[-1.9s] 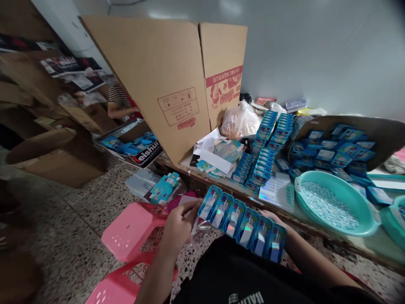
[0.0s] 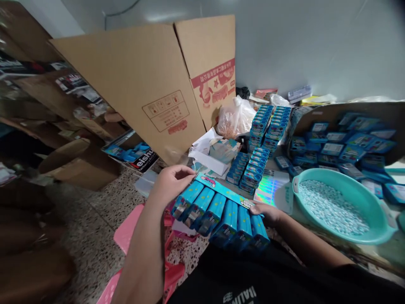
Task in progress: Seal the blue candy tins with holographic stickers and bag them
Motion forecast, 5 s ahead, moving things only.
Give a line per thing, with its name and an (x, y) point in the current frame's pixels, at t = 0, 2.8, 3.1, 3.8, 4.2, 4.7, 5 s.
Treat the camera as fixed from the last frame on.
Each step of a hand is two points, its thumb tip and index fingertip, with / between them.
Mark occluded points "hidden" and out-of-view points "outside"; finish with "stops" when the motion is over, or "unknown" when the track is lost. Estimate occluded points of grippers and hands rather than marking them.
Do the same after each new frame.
pack of blue candy tins: (220, 213) (257, 159) (255, 162) (254, 163) stops
clear plastic bag: (179, 162) (253, 135) (250, 135) (250, 137) (251, 136) (252, 137) (253, 151)
left hand: (197, 174)/(195, 174) (247, 142)/(250, 147) (244, 158)/(236, 152) (244, 158)/(242, 158) (242, 153)/(238, 152) (244, 158)/(244, 162) (245, 169)/(245, 173)
right hand: (249, 212)/(232, 209) (265, 149)/(258, 145) (265, 155)/(260, 150) (262, 152)/(259, 154) (263, 152)/(261, 154) (265, 154)/(261, 156) (270, 164)/(266, 166)

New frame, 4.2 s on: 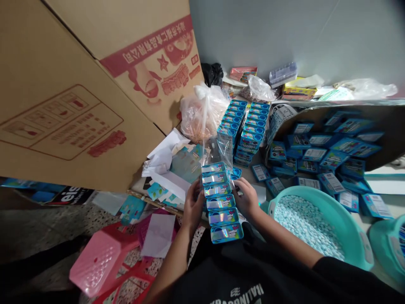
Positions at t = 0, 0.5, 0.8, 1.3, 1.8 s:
clear plastic bag: (217, 159) (218, 160) (220, 181) (221, 197) (218, 195)
left hand: (203, 191)/(201, 182) (206, 197)/(208, 199) (207, 217)/(209, 217) (208, 238)/(210, 235) (222, 243)/(213, 215)
right hand: (232, 187)/(229, 188) (234, 189)/(230, 192) (240, 206)/(236, 209) (247, 221)/(246, 226) (240, 239)/(234, 205)

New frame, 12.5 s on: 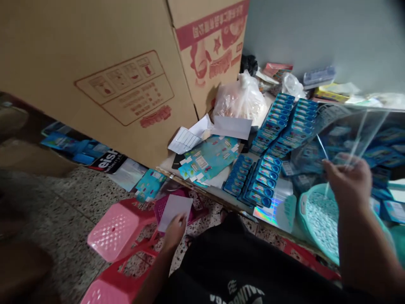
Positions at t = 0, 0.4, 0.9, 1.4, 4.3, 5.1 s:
clear plastic film: hidden (297, 205) (287, 209) (290, 207) hidden hidden
white backing sheet: (232, 127) (232, 127) (232, 127) (232, 127) (307, 185) (220, 149)

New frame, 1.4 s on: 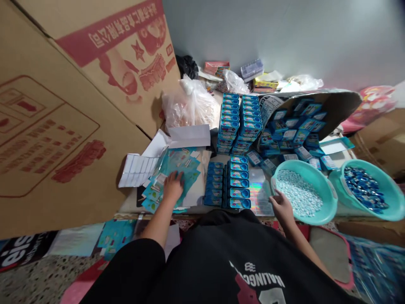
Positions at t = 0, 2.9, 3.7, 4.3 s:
white backing sheet: (189, 136) (272, 182) (184, 170) (144, 164)
stack of flat teal cartons: (173, 177) (181, 179) stops
left hand: (181, 179)/(181, 172) (270, 208)/(272, 202) unknown
right hand: (269, 196)/(273, 189) (313, 196)/(308, 198) (275, 186)/(269, 176) (265, 185)/(265, 178)

